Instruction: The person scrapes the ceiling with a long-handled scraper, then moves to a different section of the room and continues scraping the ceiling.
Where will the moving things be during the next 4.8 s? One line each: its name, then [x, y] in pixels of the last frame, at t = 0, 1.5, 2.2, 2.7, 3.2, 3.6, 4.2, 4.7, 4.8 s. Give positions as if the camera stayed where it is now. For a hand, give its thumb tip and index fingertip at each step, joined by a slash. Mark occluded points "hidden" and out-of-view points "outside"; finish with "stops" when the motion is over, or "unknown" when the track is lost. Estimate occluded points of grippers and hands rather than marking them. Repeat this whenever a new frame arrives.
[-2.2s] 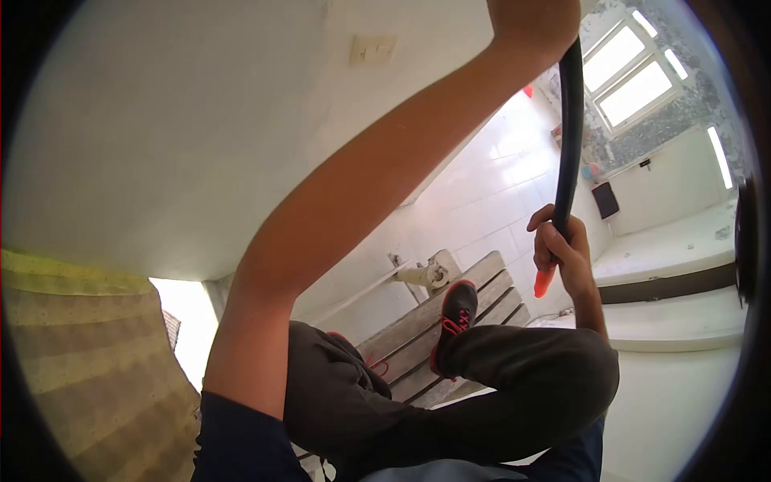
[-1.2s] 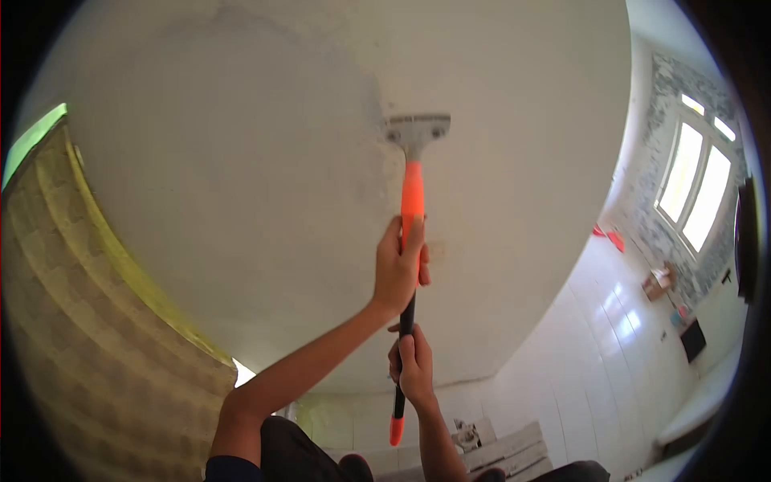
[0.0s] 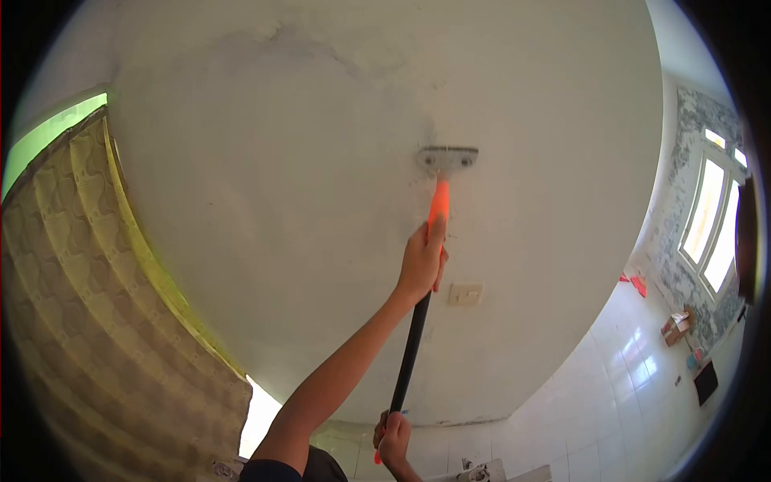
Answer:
orange and black long-handled scraper: [423, 301] [420, 286] [428, 333] [425, 341] [435, 299] [429, 337] [428, 330] [424, 336] [424, 338]
left hand: [439, 216]/[442, 246] [450, 211]/[438, 235] [448, 285]/[441, 284] [444, 304]/[438, 301] [457, 250]/[446, 246] [452, 300]/[441, 298] [447, 294]/[439, 291] [445, 299]/[434, 297] [444, 301]/[435, 297]
right hand: [396, 412]/[382, 430] [398, 410]/[389, 427] [406, 421]/[397, 438] [405, 429]/[396, 446] [424, 403]/[412, 419] [412, 427]/[401, 440] [408, 421]/[397, 434] stops

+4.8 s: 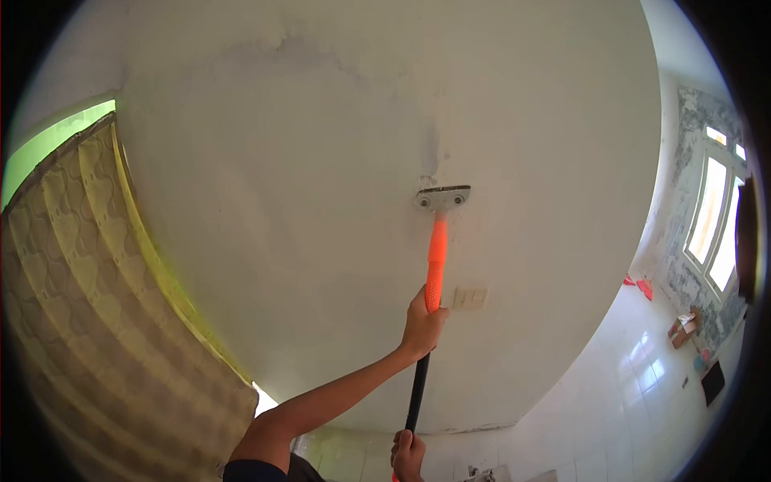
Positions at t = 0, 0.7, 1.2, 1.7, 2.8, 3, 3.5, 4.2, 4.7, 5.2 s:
orange and black long-handled scraper: [426, 343] [424, 336] [425, 334] [422, 329] [430, 362] [436, 341] [429, 332] [425, 297] [428, 279] [423, 275]
left hand: [446, 306]/[437, 302] [442, 301]/[434, 297] [444, 300]/[435, 296] [445, 288]/[439, 283] [451, 330]/[446, 326] [460, 303]/[449, 303] [452, 293]/[440, 294] [451, 236]/[434, 245] [451, 220]/[412, 196] [445, 234]/[416, 194]
right hand: [407, 428]/[397, 443] [405, 427]/[396, 443] [405, 426]/[395, 443] [400, 420]/[389, 440] [414, 430]/[406, 446] [419, 417]/[411, 436] [416, 415]/[409, 436] [429, 418]/[409, 427] [435, 415]/[422, 418] [423, 421]/[410, 426]

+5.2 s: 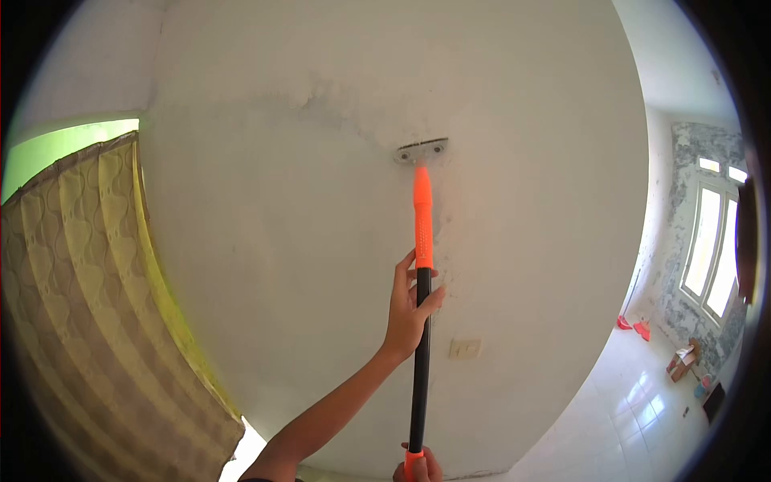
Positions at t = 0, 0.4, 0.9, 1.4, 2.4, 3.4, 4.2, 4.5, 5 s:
orange and black long-handled scraper: [423, 323] [430, 306] [429, 312] [433, 293] [435, 262] [430, 269] [434, 269] [439, 262] [429, 240]
left hand: [444, 288]/[420, 252] [449, 296]/[421, 245] [443, 302]/[425, 252] [442, 296]/[441, 262] [439, 318]/[437, 321] [433, 319]/[431, 320] [440, 311]/[437, 312] [446, 302]/[441, 304] [436, 268]/[438, 280]
right hand: [418, 453]/[406, 458] [419, 445]/[402, 444] [411, 445]/[398, 450] [418, 430]/[400, 429] [417, 418]/[393, 414] [415, 411]/[396, 415] [425, 412]/[404, 418] [428, 412]/[401, 415] [416, 401]/[389, 394]

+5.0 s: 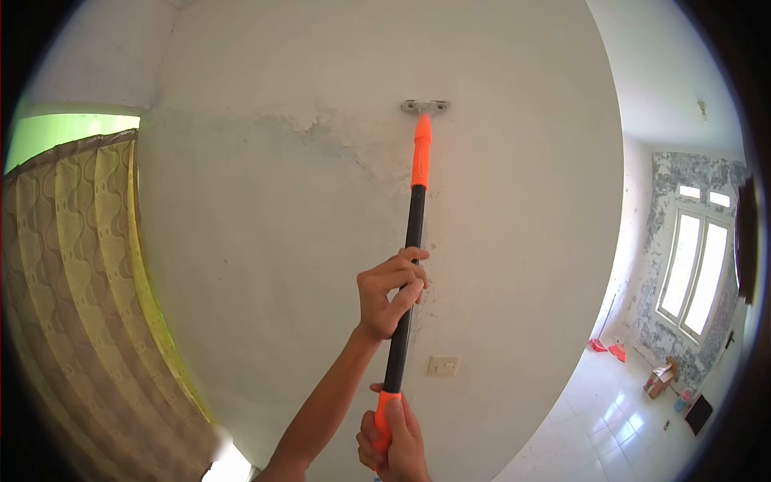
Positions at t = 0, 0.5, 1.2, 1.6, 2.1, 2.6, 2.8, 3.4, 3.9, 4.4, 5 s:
orange and black long-handled scraper: [410, 263] [414, 249] [392, 283] [380, 248] [392, 224] [400, 267] [400, 241] [389, 217] [389, 271] [402, 263] [380, 274]
left hand: [415, 286]/[415, 296] [421, 268]/[421, 283] [397, 324]/[393, 327] [392, 268]/[390, 272] [410, 232]/[398, 244] [417, 283]/[409, 295] [417, 250]/[407, 258] [401, 228]/[391, 235] [404, 278]/[398, 292] [418, 276]/[408, 279] [397, 295]/[390, 299]
right hand: [395, 397]/[371, 393] [404, 379]/[380, 372] [393, 427]/[375, 410] [399, 392]/[378, 376] [428, 384]/[393, 369] [435, 435]/[405, 412] [421, 384]/[397, 367] [419, 362]/[399, 348] [432, 424]/[407, 399] [437, 399]/[415, 391] [415, 431]/[396, 424]

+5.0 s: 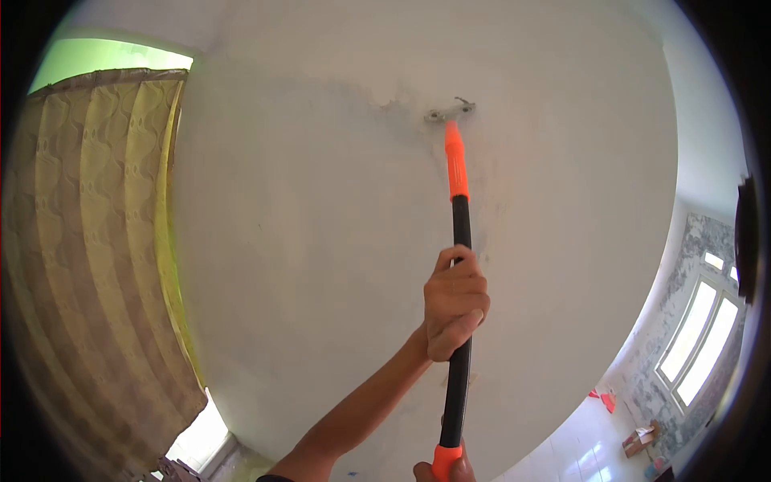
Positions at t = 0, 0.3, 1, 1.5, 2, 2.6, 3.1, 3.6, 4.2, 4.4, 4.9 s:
orange and black long-handled scraper: [463, 287] [492, 230] [533, 253] [538, 272] [547, 283] [558, 285] [551, 280] [545, 287] [546, 281] [547, 240] [491, 296]
left hand: [480, 315]/[465, 316] [507, 234]/[490, 244] [544, 252]/[530, 277] [557, 275]/[537, 297] [564, 285]/[545, 302] [575, 293]/[555, 303] [568, 289]/[548, 297] [555, 297]/[535, 300] [552, 293]/[532, 291] [555, 237]/[535, 240] [508, 325]/[493, 316]
right hand: [460, 460]/[438, 449] [505, 390]/[473, 369] [544, 442]/[519, 435] [545, 455]/[524, 442] [560, 443]/[536, 411] [573, 432]/[552, 409] [566, 420]/[547, 382] [545, 424]/[528, 386] [550, 415]/[528, 376] [557, 358]/[537, 325] [476, 434]/[458, 420]

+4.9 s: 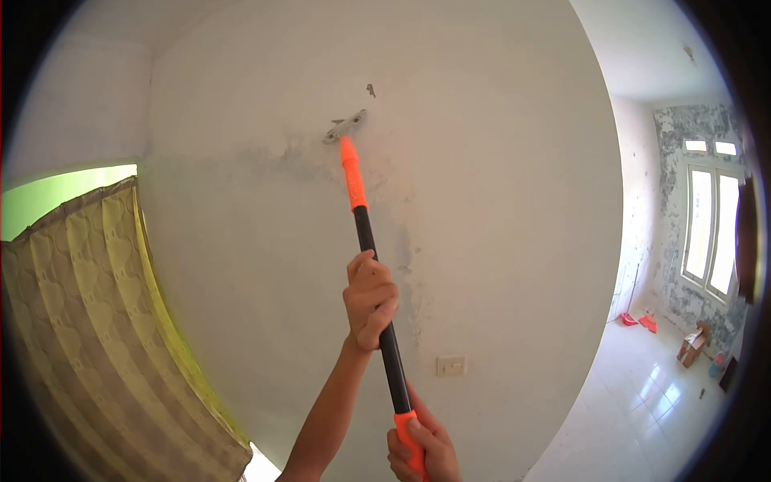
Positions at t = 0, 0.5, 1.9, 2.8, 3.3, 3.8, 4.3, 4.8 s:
orange and black long-handled scraper: [377, 289] [374, 280] [366, 308] [366, 283] [367, 293] [367, 290] [360, 279] [359, 284]
left hand: [396, 311]/[390, 305] [389, 297]/[379, 299] [381, 331]/[372, 332] [380, 295]/[368, 301] [381, 300]/[369, 310] [378, 302]/[367, 308] [372, 289]/[361, 294] [373, 293]/[358, 296]
right hand: [410, 416]/[394, 405] [407, 414]/[387, 405] [400, 441]/[381, 438] [401, 410]/[384, 403] [404, 421]/[384, 423] [401, 411]/[380, 390] [395, 401]/[373, 401] [396, 410]/[373, 394]

